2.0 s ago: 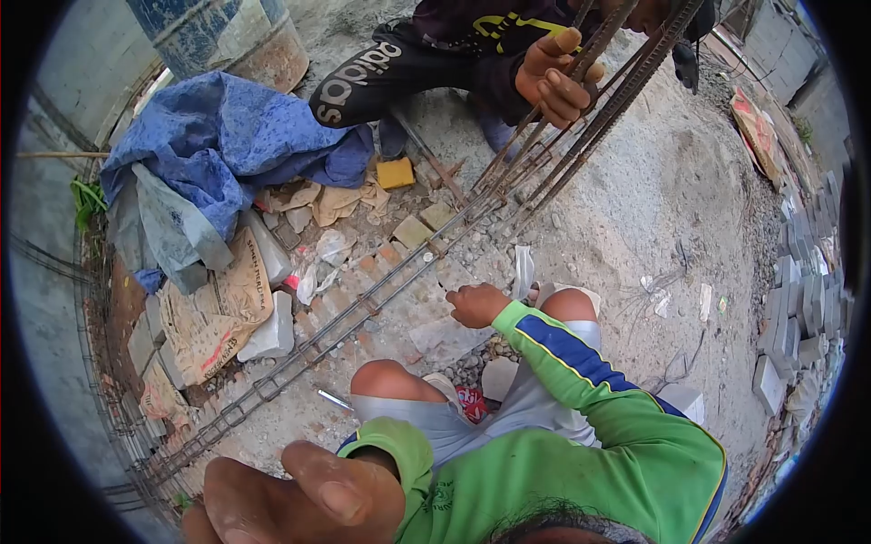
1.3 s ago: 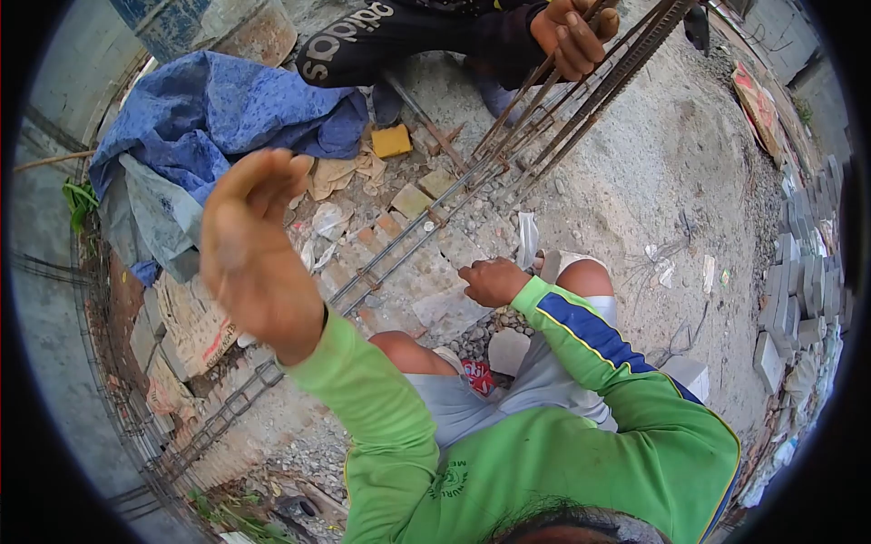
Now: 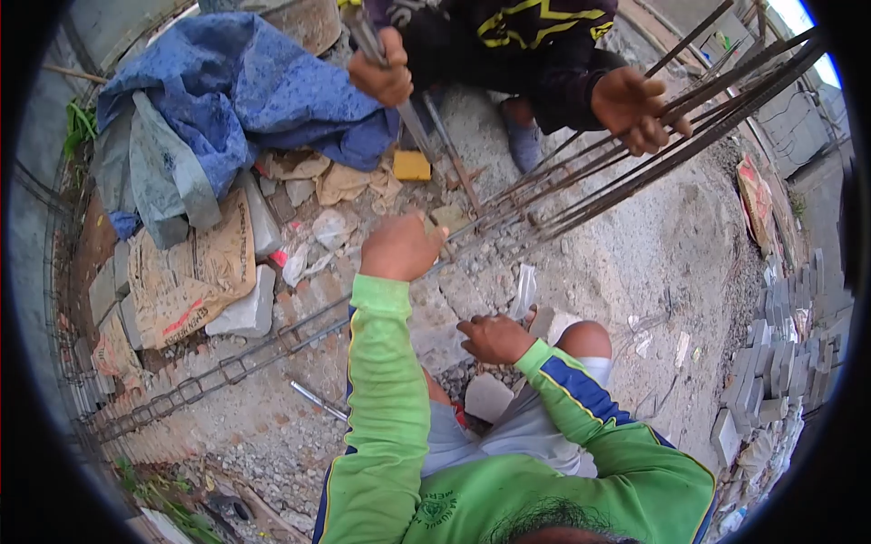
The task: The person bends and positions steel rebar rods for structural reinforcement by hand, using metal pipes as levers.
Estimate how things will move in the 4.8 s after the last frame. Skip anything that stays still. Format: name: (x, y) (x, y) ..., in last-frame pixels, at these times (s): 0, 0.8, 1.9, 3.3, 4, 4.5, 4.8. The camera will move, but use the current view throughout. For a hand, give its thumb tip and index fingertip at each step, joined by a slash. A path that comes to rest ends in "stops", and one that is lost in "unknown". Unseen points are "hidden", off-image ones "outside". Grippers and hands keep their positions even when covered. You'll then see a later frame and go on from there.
long steel rebar cage with stirrups: (331, 321) (331, 321) (331, 321) (331, 321) (331, 321) (351, 313) (336, 306)
left hand: (443, 232)/(416, 224) (465, 244)/(437, 232) (476, 249)/(447, 234) (399, 303)/(374, 253) (363, 317)/(361, 272) (352, 314)/(346, 287) (351, 314)/(345, 289)
right hand: (467, 346)/(468, 332) (474, 337)/(476, 324) (480, 334)/(477, 324) (482, 346)/(484, 332) (491, 350)/(490, 339) (494, 363)/(495, 350) (483, 363)/(479, 349)

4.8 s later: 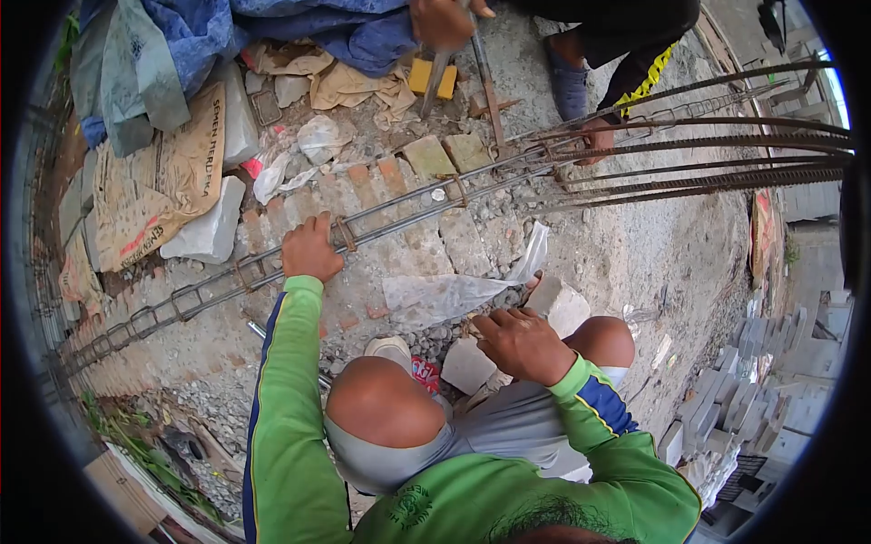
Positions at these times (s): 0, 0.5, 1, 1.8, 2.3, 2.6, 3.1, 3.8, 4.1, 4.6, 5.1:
long steel rebar cage with stirrups: (308, 250) (295, 242) (321, 240) (312, 217) (264, 263) (261, 263) (315, 232) (318, 234) (319, 235) (304, 245) (309, 241)
left hand: (328, 250)/(325, 216) (329, 251)/(322, 212) (329, 249)/(321, 213) (346, 238)/(328, 213) (327, 250)/(322, 231) (325, 248)/(322, 227) (324, 244)/(324, 223) unknown
right hand: (485, 344)/(484, 325) (459, 326)/(460, 312) (482, 335)/(479, 323) (478, 333)/(468, 313) (475, 348)/(465, 321) (476, 347)/(466, 319) (490, 348)/(482, 323) (502, 348)/(497, 332) (496, 352)/(488, 325) (490, 356)/(485, 332) (493, 353)/(489, 337)

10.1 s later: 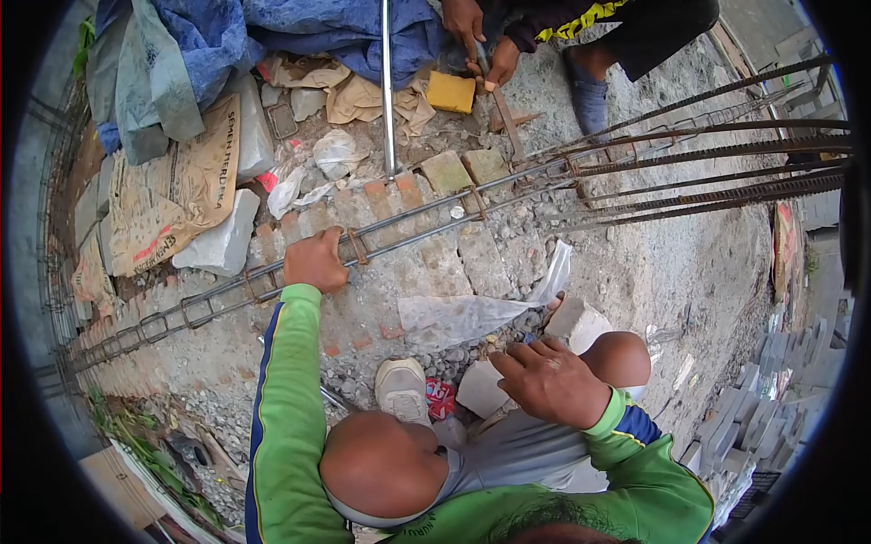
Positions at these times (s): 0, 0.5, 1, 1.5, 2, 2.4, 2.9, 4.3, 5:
right hand: (509, 384)/(501, 359) (508, 379)/(497, 353) (629, 270)/(641, 233) (622, 276)/(622, 245) (616, 274)/(612, 246) (612, 273)/(606, 249) (611, 274)/(604, 252) (624, 287)/(615, 267) (616, 284)/(609, 265)

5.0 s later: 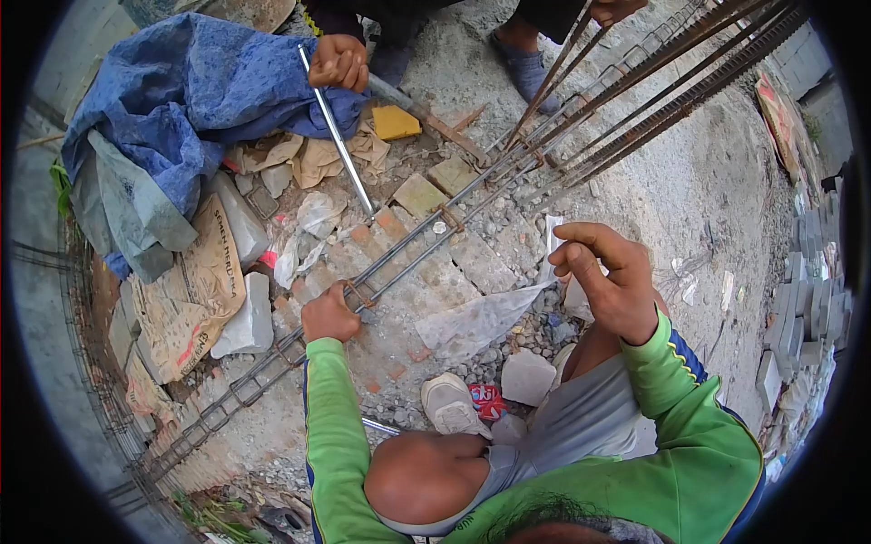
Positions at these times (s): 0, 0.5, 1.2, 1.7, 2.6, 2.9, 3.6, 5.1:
long steel rebar cage with stirrups: (329, 314) (331, 315) (331, 314) (368, 287) (330, 317) stops
left hand: (347, 312)/(343, 286) (353, 310)/(347, 280) (355, 307)/(343, 282) (366, 304)/(352, 277) (349, 309)/(342, 284) stops
right hand: (573, 248)/(560, 232) (499, 438)/(497, 410) (543, 440)/(540, 410) (526, 415)/(517, 384) (544, 306)/(531, 290) (541, 295)/(533, 281) (545, 283)/(530, 261) (506, 290)/(492, 271)

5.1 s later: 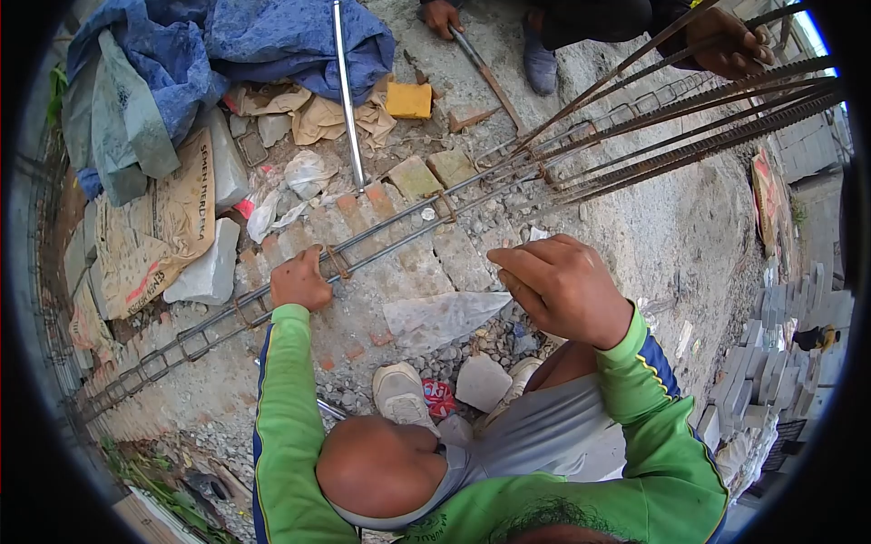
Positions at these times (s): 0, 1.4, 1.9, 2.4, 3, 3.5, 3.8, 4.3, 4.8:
left hand: (318, 279)/(317, 250) (319, 280)/(317, 250) (318, 277)/(318, 249) (320, 280)/(319, 250) (321, 280)/(321, 251) (319, 278)/(318, 250) (319, 278)/(317, 249) (319, 278)/(319, 249) (289, 379)/(275, 383)
right hand: (512, 280)/(502, 258) (505, 280)/(497, 260) (531, 226)/(525, 205) (689, 190)/(673, 164) (749, 239)/(735, 209) (690, 213)/(672, 189) (649, 200)/(632, 176) (612, 279)/(598, 251) (657, 339)/(645, 307)

